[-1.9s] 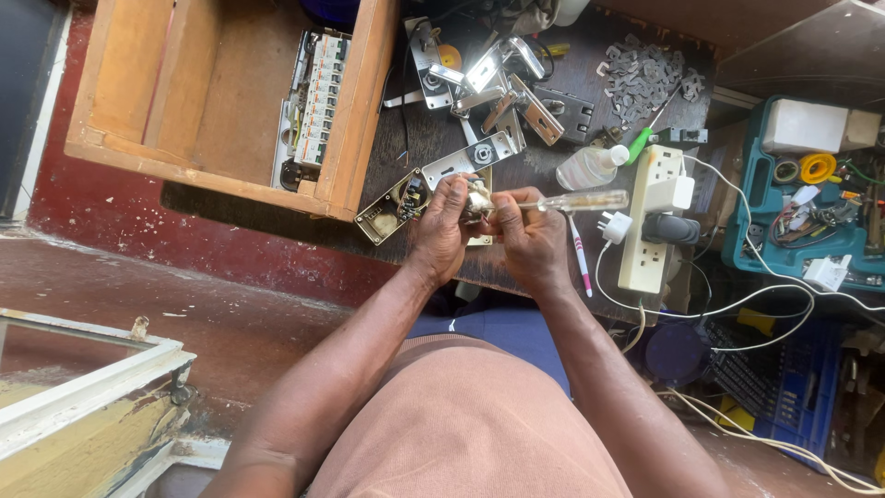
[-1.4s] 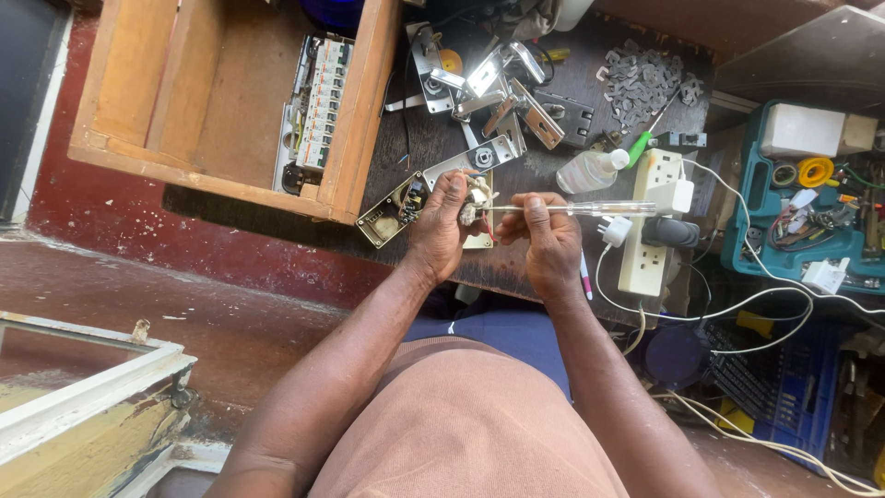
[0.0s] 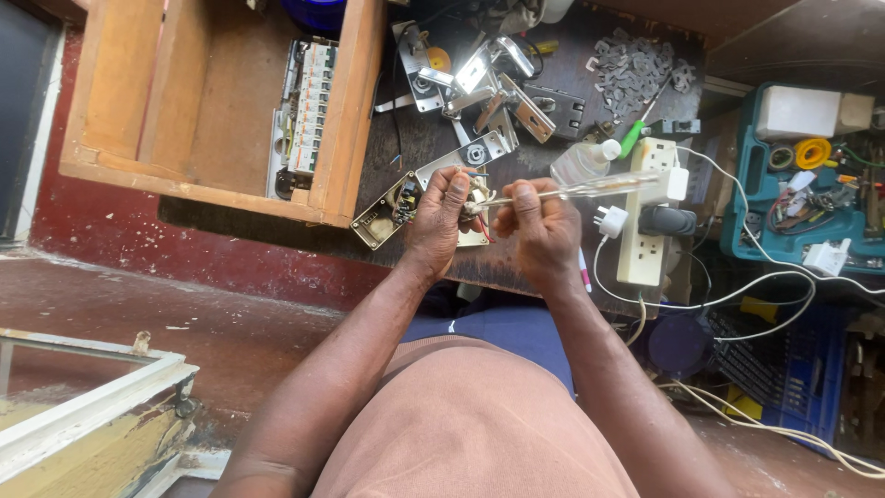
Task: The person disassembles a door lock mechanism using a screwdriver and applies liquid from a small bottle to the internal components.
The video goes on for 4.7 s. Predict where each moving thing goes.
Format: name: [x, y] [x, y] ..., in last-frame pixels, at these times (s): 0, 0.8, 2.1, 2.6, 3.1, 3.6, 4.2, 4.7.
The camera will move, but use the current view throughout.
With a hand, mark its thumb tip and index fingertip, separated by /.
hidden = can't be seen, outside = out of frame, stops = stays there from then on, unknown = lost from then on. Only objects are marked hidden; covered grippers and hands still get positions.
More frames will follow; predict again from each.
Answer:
clear-handled screwdriver: [573, 192] [572, 202] [589, 200] [577, 202] [570, 208] [575, 200] [589, 197] [567, 202]
left hand: [460, 178]/[476, 177] [457, 176]/[472, 176] [447, 174]/[468, 173] [461, 182]/[471, 174] [447, 174]/[465, 174] [466, 197]/[470, 174] stops

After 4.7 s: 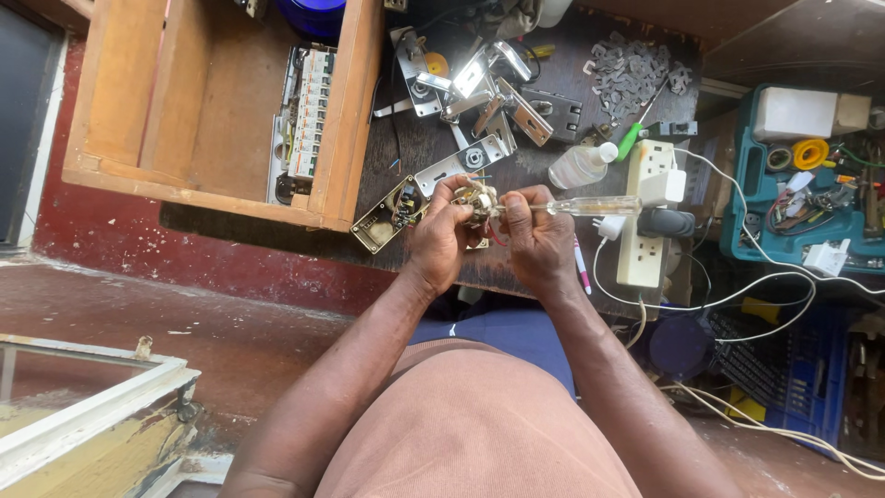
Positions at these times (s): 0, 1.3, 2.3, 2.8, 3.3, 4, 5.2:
clear-handled screwdriver: [564, 208] [576, 207] [577, 174] [580, 194] [569, 212] [566, 211] [571, 197]
twisted beige cloth strip: [489, 206] [488, 204] [517, 216] [508, 194] [497, 200] stops
left hand: [466, 209]/[472, 180] [457, 203]/[469, 183] [456, 216]/[473, 192] [472, 221]/[480, 192] [473, 209]/[478, 191] [476, 211]/[478, 202] [473, 211]/[477, 205]
right hand: [512, 198]/[504, 207] [529, 198]/[512, 206] [538, 186]/[528, 180] [546, 185]/[546, 174] [521, 203]/[521, 189] [519, 206]/[517, 192] [517, 199]/[514, 191]

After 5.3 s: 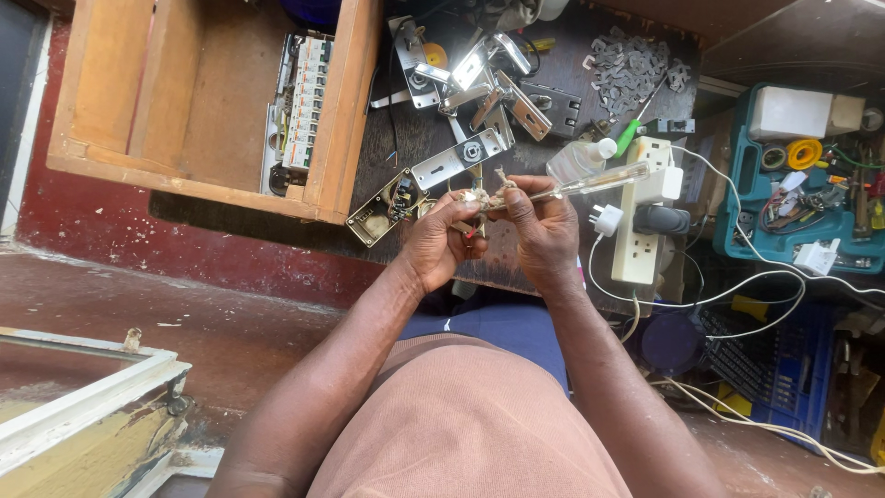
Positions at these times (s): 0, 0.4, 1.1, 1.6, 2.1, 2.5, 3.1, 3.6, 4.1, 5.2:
clear-handled screwdriver: [567, 191] [546, 197] [567, 189] [584, 199] [570, 208] [571, 196] [552, 223] [563, 194] [554, 209] [545, 210]
small metal mechanism with wires: [469, 209] [468, 214] [470, 204] [471, 199] [472, 190] [472, 191] [468, 191] [468, 190] [461, 196] [471, 203]
twisted beige cloth strip: [498, 195] [480, 202] [492, 196] [508, 195] [492, 202] [496, 196] [482, 194] [487, 198] [480, 197] [503, 205]
left hand: [471, 203]/[475, 198] [458, 202]/[469, 198] [462, 192]/[474, 182] [461, 191]/[471, 176] [461, 188]/[466, 169] [460, 185]/[467, 166] [463, 187]/[462, 166] [452, 187]/[457, 168] [455, 189]/[454, 172] [472, 195]/[471, 170]
right hand: [512, 194]/[509, 184] [495, 207]/[496, 200] [507, 194]/[509, 185] [522, 197]/[521, 191] [504, 198]/[502, 195] [515, 190]/[506, 189] [491, 195]/[493, 195] [504, 188]/[496, 191] [493, 196]/[490, 196] [521, 197]/[504, 199]

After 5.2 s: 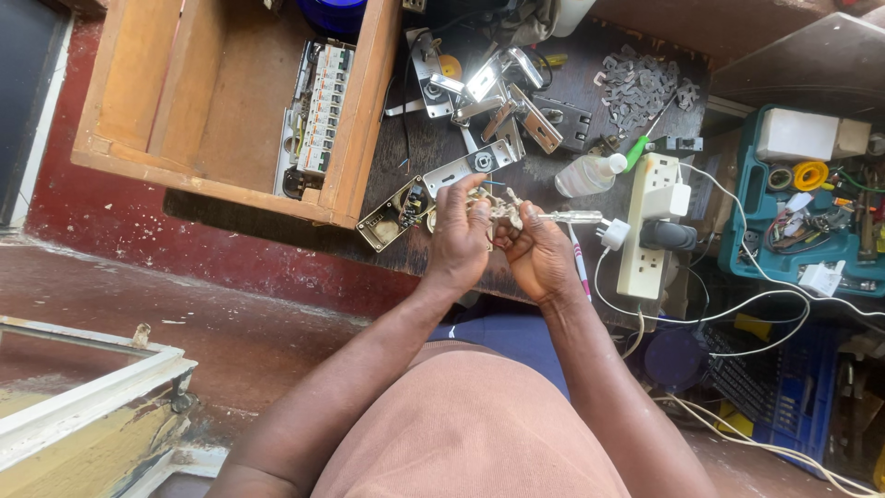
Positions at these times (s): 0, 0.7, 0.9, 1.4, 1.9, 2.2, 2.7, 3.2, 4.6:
clear-handled screwdriver: [553, 217] [577, 224] [565, 217] [575, 222] [572, 228] [566, 235] [563, 240] [559, 243] [569, 224]
twisted beige cloth strip: [512, 212] [505, 212] [504, 211] [507, 206] [502, 211] [493, 211] stops
left hand: [482, 200]/[482, 176] [471, 195]/[474, 185] [480, 200]/[475, 186] [471, 210]/[469, 191] [472, 206]/[463, 195] [474, 210]/[464, 199] [477, 209]/[466, 202] [469, 202]/[465, 197] [484, 206]/[478, 179]
right hand: [531, 204]/[514, 205] [522, 209]/[515, 206] [524, 203]/[511, 202] [531, 203]/[521, 200] [522, 212]/[515, 206] [508, 216]/[503, 208] [507, 218]/[505, 210] [507, 218]/[505, 208] [512, 206]/[503, 196]

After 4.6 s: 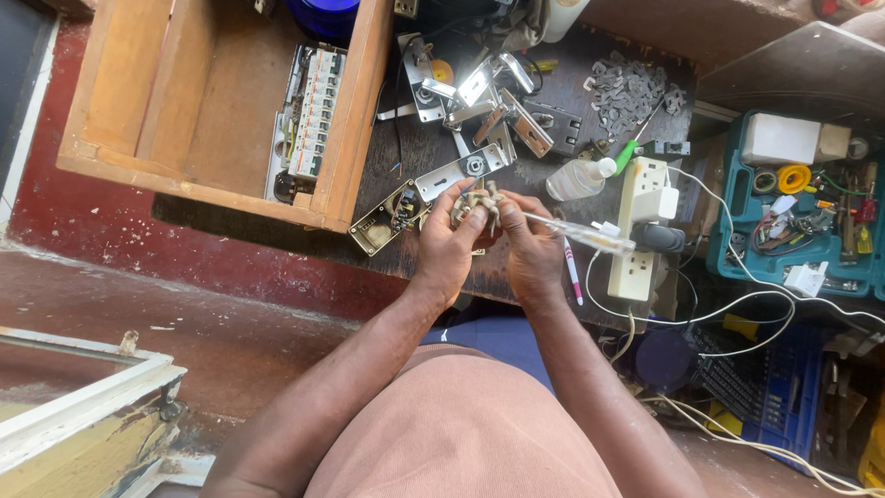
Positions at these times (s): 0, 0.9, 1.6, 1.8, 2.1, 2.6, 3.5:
clear-handled screwdriver: [564, 227] [579, 231] [562, 230] [578, 232] [581, 231] [568, 230] [585, 229]

